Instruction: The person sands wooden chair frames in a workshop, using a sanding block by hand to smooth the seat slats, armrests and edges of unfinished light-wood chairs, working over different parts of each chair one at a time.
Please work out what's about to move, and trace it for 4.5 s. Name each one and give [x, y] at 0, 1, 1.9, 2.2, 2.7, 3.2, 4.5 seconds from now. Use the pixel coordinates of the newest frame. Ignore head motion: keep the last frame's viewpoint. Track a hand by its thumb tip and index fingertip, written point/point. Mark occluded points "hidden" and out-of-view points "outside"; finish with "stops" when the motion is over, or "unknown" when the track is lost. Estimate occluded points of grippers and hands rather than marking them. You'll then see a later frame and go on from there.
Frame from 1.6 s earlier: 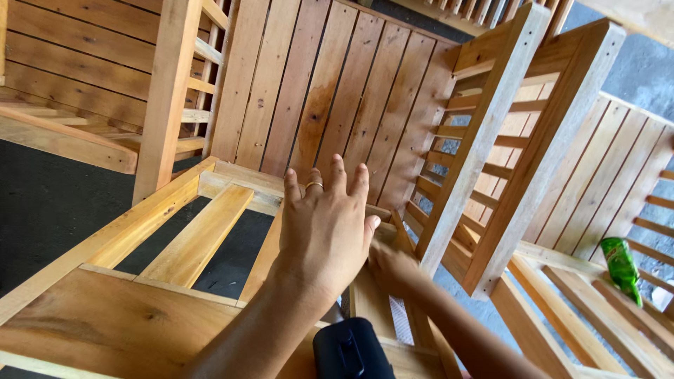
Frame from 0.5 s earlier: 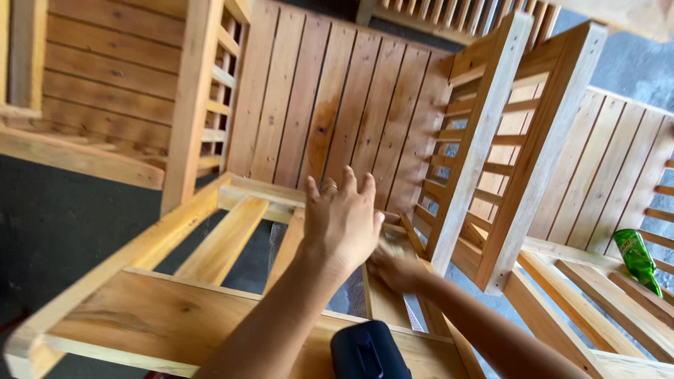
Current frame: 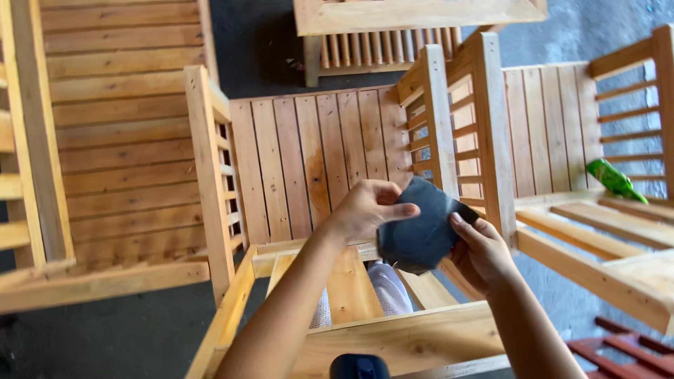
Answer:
black and tan sandpaper sheet: [423, 225] [439, 300] [431, 287] [412, 254] [422, 290] [412, 273] [424, 267]
left hand: [417, 218]/[405, 210] [445, 301]/[436, 305] [429, 285]/[418, 286] [422, 262]/[417, 263] [413, 289]/[422, 284] [411, 281]/[411, 282] [435, 276]/[428, 272]
right hand: [458, 217]/[441, 215] [500, 302]/[497, 299] [497, 300]/[498, 293] stops

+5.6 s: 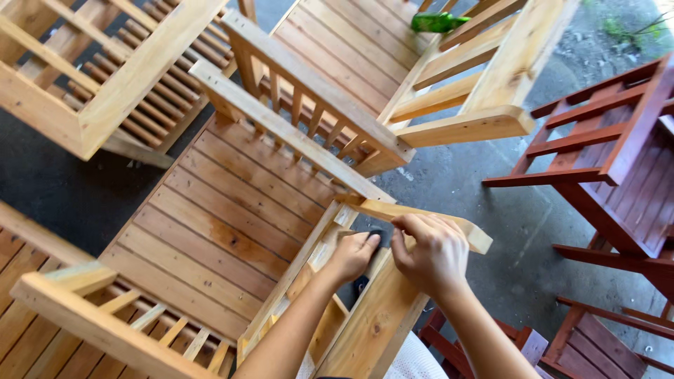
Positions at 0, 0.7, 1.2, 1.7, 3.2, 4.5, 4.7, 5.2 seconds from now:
black and tan sandpaper sheet: [371, 238] [360, 237] [376, 243] [372, 247] [333, 242] [365, 264] [342, 245] [389, 218]
left hand: [378, 235]/[376, 244] [368, 226]/[364, 234] [372, 242]/[371, 246] [368, 244]/[368, 250] [344, 245]/[347, 236] [377, 273]/[381, 254] [364, 242]/[363, 239] [342, 209]/[354, 198]
right hand: [398, 229]/[397, 225] [398, 232]/[398, 225] [399, 231]/[398, 225] [400, 231]/[399, 227] [400, 230]/[399, 227] [406, 225]/[404, 222] [404, 226]/[400, 222] [394, 209]/[369, 192]

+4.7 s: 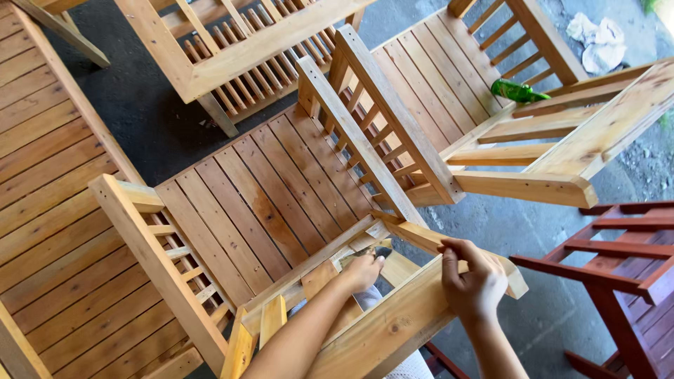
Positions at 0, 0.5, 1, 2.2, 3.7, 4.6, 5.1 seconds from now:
black and tan sandpaper sheet: [371, 253] [437, 233] [409, 232] [422, 227] [345, 307] [333, 317] [313, 296]
left hand: [393, 257]/[391, 255] [396, 211]/[409, 207] [376, 250]/[362, 239] [355, 242]/[343, 232] [285, 315]/[274, 308] [263, 315]/[252, 312] [261, 279]/[243, 269]
right hand: [447, 247]/[443, 242] [446, 226]/[426, 205] [412, 246]/[398, 234] [423, 239]/[436, 251] [351, 318]/[339, 310] [341, 333]/[322, 321] [318, 324]/[298, 307]

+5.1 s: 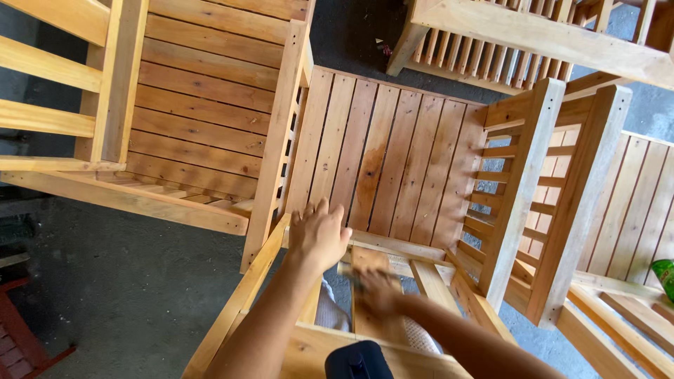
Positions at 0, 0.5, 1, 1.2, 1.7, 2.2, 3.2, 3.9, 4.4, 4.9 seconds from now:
black and tan sandpaper sheet: [360, 275] [359, 260] [364, 260] [367, 275] [370, 276] [371, 259] [376, 255] [381, 274] [370, 290] [367, 297]
left hand: [348, 230]/[338, 205] [347, 243]/[340, 216] [350, 239]/[343, 211] [351, 235]/[345, 207] [359, 239]/[353, 207] [358, 235]/[354, 200] [352, 233]/[356, 196] [358, 233]/[355, 199] stops
right hand: [346, 300]/[340, 269] [341, 273]/[339, 255] [347, 269]/[353, 246] [348, 286]/[345, 262] [352, 288]/[354, 260] [352, 263]/[358, 258] [357, 258]/[363, 260] [366, 282]/[364, 273] [363, 317]/[347, 288] [365, 324]/[348, 302]

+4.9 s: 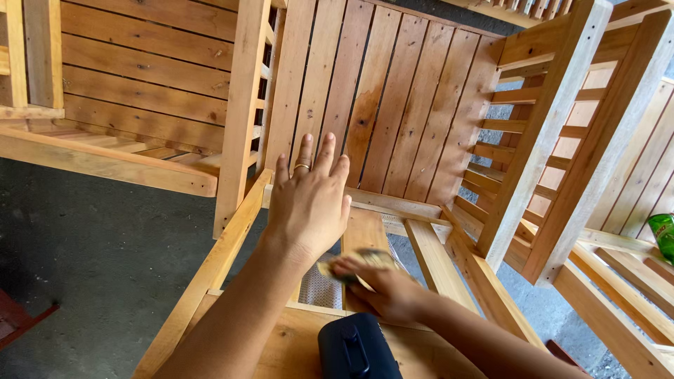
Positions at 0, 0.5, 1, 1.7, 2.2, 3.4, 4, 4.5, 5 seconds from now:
black and tan sandpaper sheet: [358, 264] [366, 239] [368, 233] [371, 229] [377, 216] [373, 266] [330, 201] [309, 239] [306, 256]
left hand: [346, 191]/[345, 149] [352, 201]/[354, 157] [351, 198]/[351, 154] [355, 198]/[354, 153] [353, 202]/[348, 162] [343, 199]/[340, 164] [323, 176]/[332, 194] [326, 269]/[338, 246] [295, 279]/[304, 269]
right hand: [356, 294]/[338, 270] [344, 253]/[336, 234] [350, 247]/[345, 235] [351, 246]/[355, 237] [338, 229]/[347, 216] [364, 286]/[349, 256] [395, 195]/[379, 184] [338, 306]/[352, 290] [339, 307]/[352, 294]

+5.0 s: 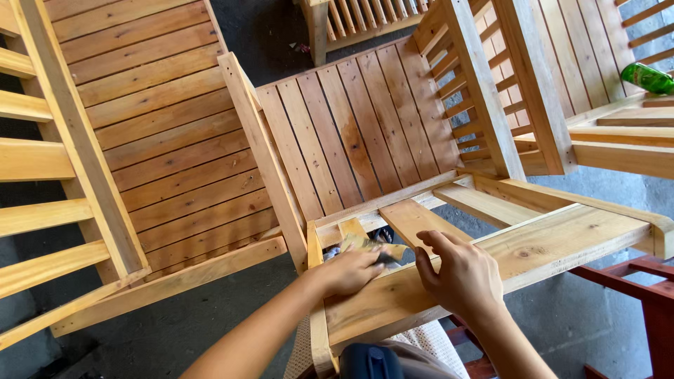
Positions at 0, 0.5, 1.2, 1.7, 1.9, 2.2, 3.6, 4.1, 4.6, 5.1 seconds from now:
black and tan sandpaper sheet: [376, 251] [362, 268] [376, 254] [374, 251] [350, 276] [360, 264] [359, 264] [354, 248] [362, 243] [360, 232]
left hand: [379, 269]/[381, 264] [362, 283]/[374, 263] [375, 273]/[387, 259] [379, 268]/[382, 263] [351, 290]/[366, 280] [362, 277]/[372, 264] [364, 282]/[364, 263] [356, 264]/[356, 263] [369, 256]/[367, 252] [373, 242]/[368, 243]

